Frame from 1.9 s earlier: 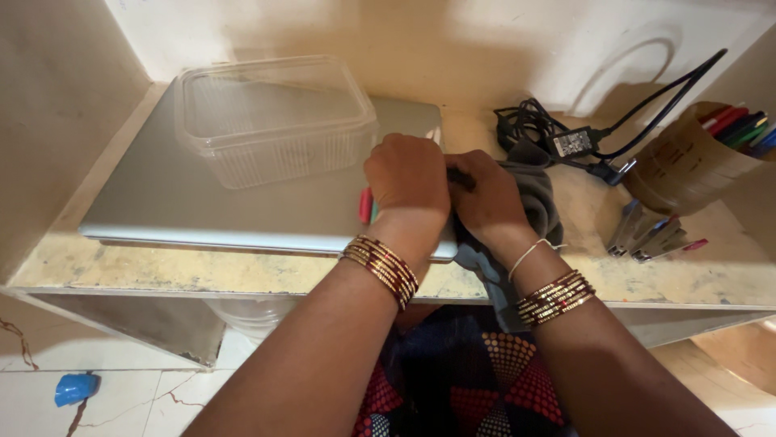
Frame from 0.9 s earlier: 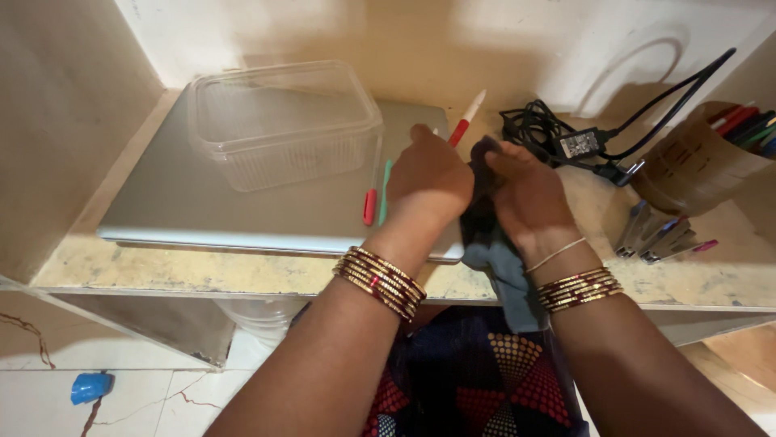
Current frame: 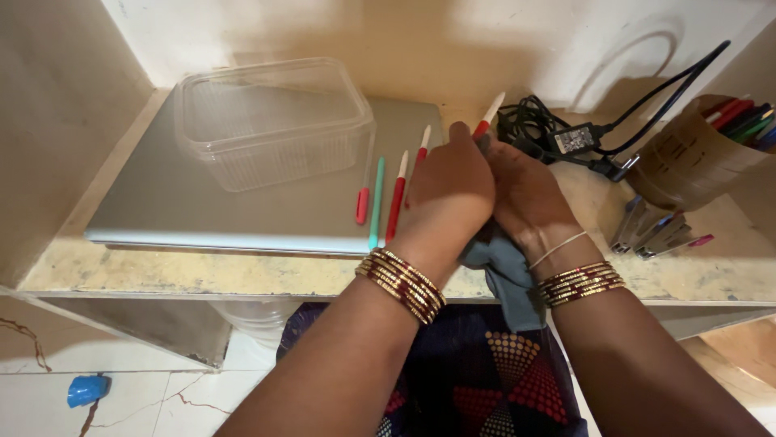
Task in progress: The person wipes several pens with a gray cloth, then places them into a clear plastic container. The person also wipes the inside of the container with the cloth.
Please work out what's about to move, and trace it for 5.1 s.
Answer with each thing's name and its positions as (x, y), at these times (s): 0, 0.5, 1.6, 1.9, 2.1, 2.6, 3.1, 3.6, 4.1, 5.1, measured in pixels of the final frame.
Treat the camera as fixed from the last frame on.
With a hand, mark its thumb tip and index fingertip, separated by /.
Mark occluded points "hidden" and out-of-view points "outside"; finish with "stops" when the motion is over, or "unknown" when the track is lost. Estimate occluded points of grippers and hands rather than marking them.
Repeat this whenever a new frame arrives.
gray cloth: (500, 252) (499, 256) (506, 249) (497, 232) (492, 227) stops
red pen with white cap: (480, 130) (483, 128) (499, 160) (476, 166) (441, 157) (404, 143) (376, 153) (362, 131) (336, 89) (310, 119)
clear plastic container with lid: (275, 124) (275, 124) (275, 124) (275, 124) (275, 124) (275, 124) (275, 124) (278, 113) (276, 104) (283, 113)
left hand: (480, 142)/(462, 148) (481, 142)/(467, 140) (509, 170)/(480, 169) (464, 180)/(451, 180) (429, 169)/(425, 164) (387, 152)/(389, 148) (361, 161)/(361, 149) (345, 139)/(345, 133) (321, 97)/(320, 88) (290, 136)/(305, 122)
right hand: (493, 147)/(478, 142) (488, 144)/(469, 144) (529, 143)/(516, 140) (534, 140)/(524, 138) (531, 144)/(525, 142) (523, 145)/(519, 143) (511, 147)/(508, 145) (511, 147)/(508, 147) (509, 146)/(510, 148) (507, 149)/(501, 146)

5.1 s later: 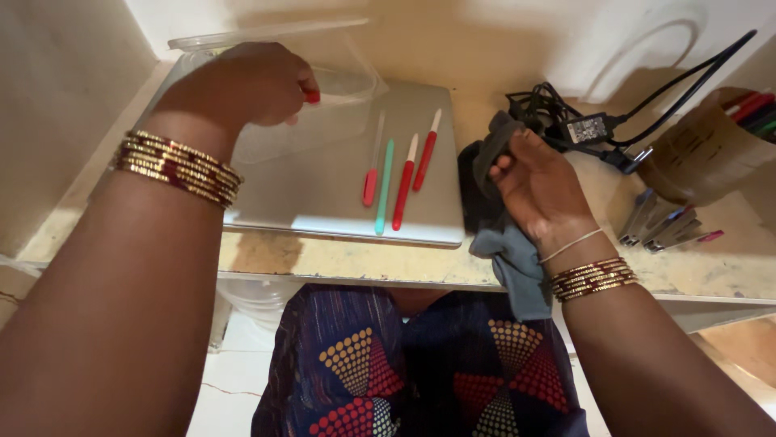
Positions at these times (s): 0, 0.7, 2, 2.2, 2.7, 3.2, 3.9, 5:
red pen with white cap: (312, 96) (296, 139) (298, 154) stops
left hand: (291, 114)/(307, 99) (300, 134)/(282, 134) (362, 133)/(347, 127) (363, 131)/(348, 128) (367, 145)/(334, 127) (399, 130)/(361, 106) (465, 150)/(462, 151) (435, 149)/(433, 140)

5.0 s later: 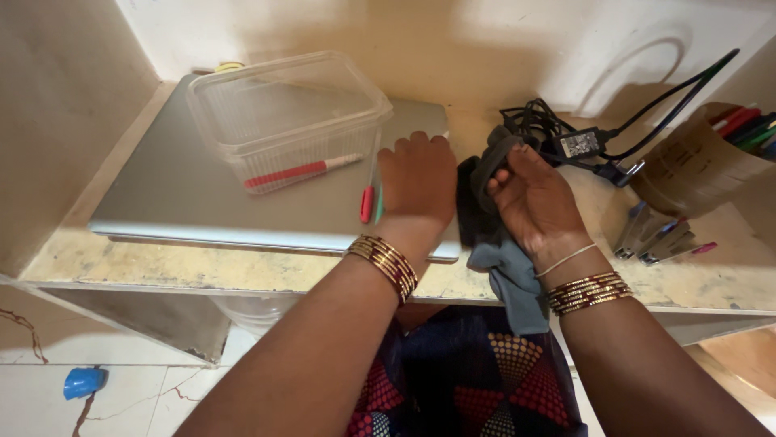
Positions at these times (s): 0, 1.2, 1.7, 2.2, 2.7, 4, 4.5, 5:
gray cloth: (491, 231) (496, 247) (503, 250) (497, 242) (494, 238) (491, 243) (497, 244) (506, 254)
red pen with white cap: hidden (505, 136) (517, 155) (499, 158) (510, 113) (510, 53) (501, 144) (515, 138)
left hand: (437, 165)/(435, 157) (497, 137)/(492, 134) (515, 173)/(497, 152) (484, 167)/(481, 168) (511, 134)/(496, 132) (514, 62)/(504, 57) (503, 145)/(496, 147) (515, 160)/(505, 95)
right hand: (515, 147)/(513, 147) (515, 150)/(499, 138) (528, 145)/(512, 140) (543, 144)/(532, 143) (527, 143)/(511, 140) (499, 157)/(482, 144) (531, 144)/(510, 140) (525, 146)/(507, 144)

